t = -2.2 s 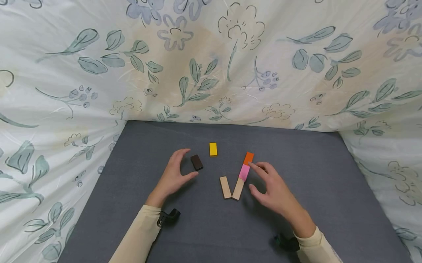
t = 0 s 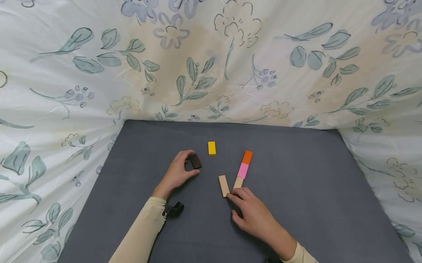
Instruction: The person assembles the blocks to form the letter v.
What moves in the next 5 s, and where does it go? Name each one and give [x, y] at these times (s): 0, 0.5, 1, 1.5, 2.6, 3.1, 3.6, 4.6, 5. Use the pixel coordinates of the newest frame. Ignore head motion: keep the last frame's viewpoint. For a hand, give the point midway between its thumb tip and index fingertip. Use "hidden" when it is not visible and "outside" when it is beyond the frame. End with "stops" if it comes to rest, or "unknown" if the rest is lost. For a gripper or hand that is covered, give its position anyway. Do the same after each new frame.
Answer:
dark brown block: [195, 161] [195, 161] [195, 161] [196, 162] [200, 163] [202, 162] [204, 161] [211, 160] [213, 161]
left hand: [198, 161] [197, 161] [196, 161] [196, 162] [202, 163] [203, 161] [206, 161] [212, 160] [215, 161]

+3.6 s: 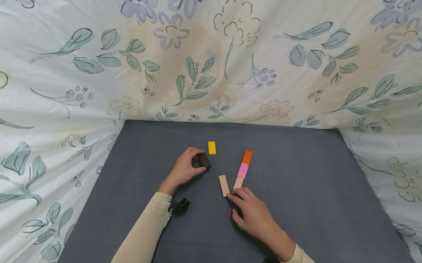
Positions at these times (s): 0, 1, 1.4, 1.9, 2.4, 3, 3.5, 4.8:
dark brown block: [204, 161] [211, 160] [213, 161] [216, 161] [218, 163] [219, 165] stops
left hand: [206, 161] [213, 160] [215, 161] [217, 162] [219, 163] [221, 165] stops

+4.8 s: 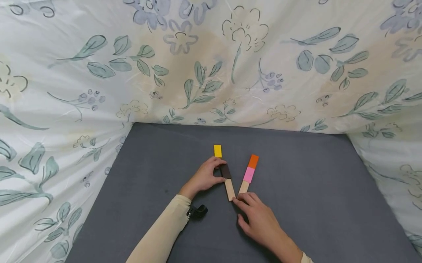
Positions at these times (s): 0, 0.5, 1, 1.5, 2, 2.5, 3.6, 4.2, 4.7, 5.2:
left hand: [227, 172] [228, 171] [227, 171] [221, 165] [212, 157] [211, 151] [215, 147] [216, 149] stops

